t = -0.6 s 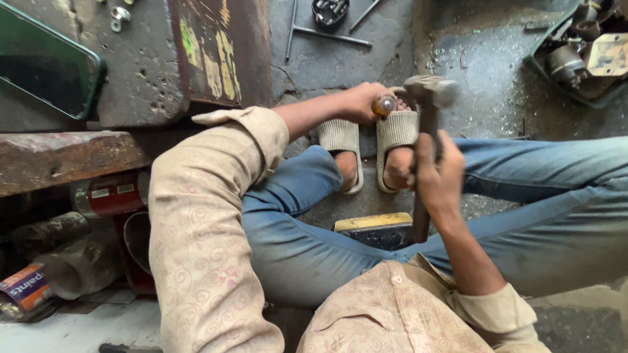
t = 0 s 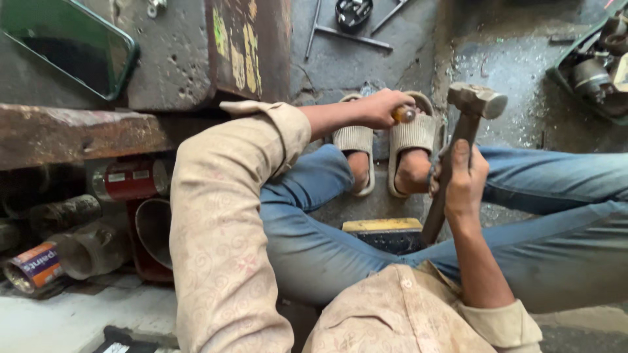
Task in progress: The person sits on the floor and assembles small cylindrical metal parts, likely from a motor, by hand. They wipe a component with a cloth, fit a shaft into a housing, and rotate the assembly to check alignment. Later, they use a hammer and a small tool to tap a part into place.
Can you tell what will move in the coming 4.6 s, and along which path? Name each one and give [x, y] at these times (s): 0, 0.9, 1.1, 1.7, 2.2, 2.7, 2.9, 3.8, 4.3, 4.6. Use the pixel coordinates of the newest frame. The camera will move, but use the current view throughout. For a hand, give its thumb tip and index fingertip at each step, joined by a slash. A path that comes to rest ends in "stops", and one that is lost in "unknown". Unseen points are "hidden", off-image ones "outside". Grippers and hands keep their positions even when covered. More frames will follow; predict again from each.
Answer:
orange-handled screwdriver: [397, 112] [349, 97] [351, 96] [365, 90] [388, 77] [370, 90] [375, 90] [374, 95] [381, 94] [414, 105]
small square metal housing: [369, 91] [379, 105] [381, 115] stops
left hand: [403, 120]/[419, 105] [376, 94]/[379, 86] [379, 94]/[384, 94] [400, 85]/[402, 78] [413, 62]/[409, 71] [391, 69]/[382, 84] [396, 73]/[386, 85] [392, 76]/[387, 89] [404, 77]/[398, 89] [445, 90]/[431, 95]
right hand: [462, 151]/[446, 164] [473, 142]/[444, 157] [472, 142]/[442, 157] [473, 140]/[440, 158] [480, 140]/[446, 158] [479, 140]/[445, 158] [476, 141]/[444, 159] [471, 142]/[443, 161] [467, 142]/[443, 160] [458, 145]/[462, 154]

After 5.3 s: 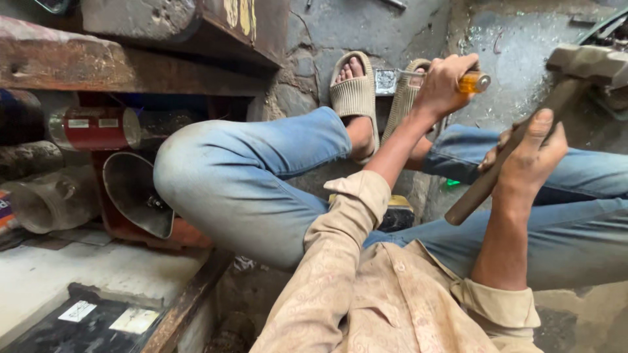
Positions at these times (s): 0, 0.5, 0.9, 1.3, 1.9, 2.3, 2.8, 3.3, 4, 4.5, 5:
hammer with dark handle: [538, 120] [496, 125] [553, 159] [485, 124] [493, 128] [485, 130] [537, 148] [506, 137] [493, 137] stops
orange-handled screwdriver: [444, 79] [441, 76] [436, 69] [431, 63] [443, 75] [433, 74] [435, 72] [442, 83] stops
left hand: [473, 79]/[472, 68] [475, 71]/[465, 62] [471, 60]/[454, 56] [464, 53]/[450, 50] [478, 69]/[467, 62] [467, 64]/[452, 63] [462, 56]/[446, 56] [474, 82]/[467, 76] [482, 72]/[471, 68] stops
right hand: [544, 116]/[520, 131] [508, 116]/[487, 133] [580, 136]/[555, 143] [481, 119]/[481, 138] [506, 120]/[482, 138] [487, 123]/[476, 141] [516, 146]/[514, 157] [531, 127]/[495, 143] [516, 124]/[484, 141] [519, 124]/[484, 140] [522, 121]/[483, 138]

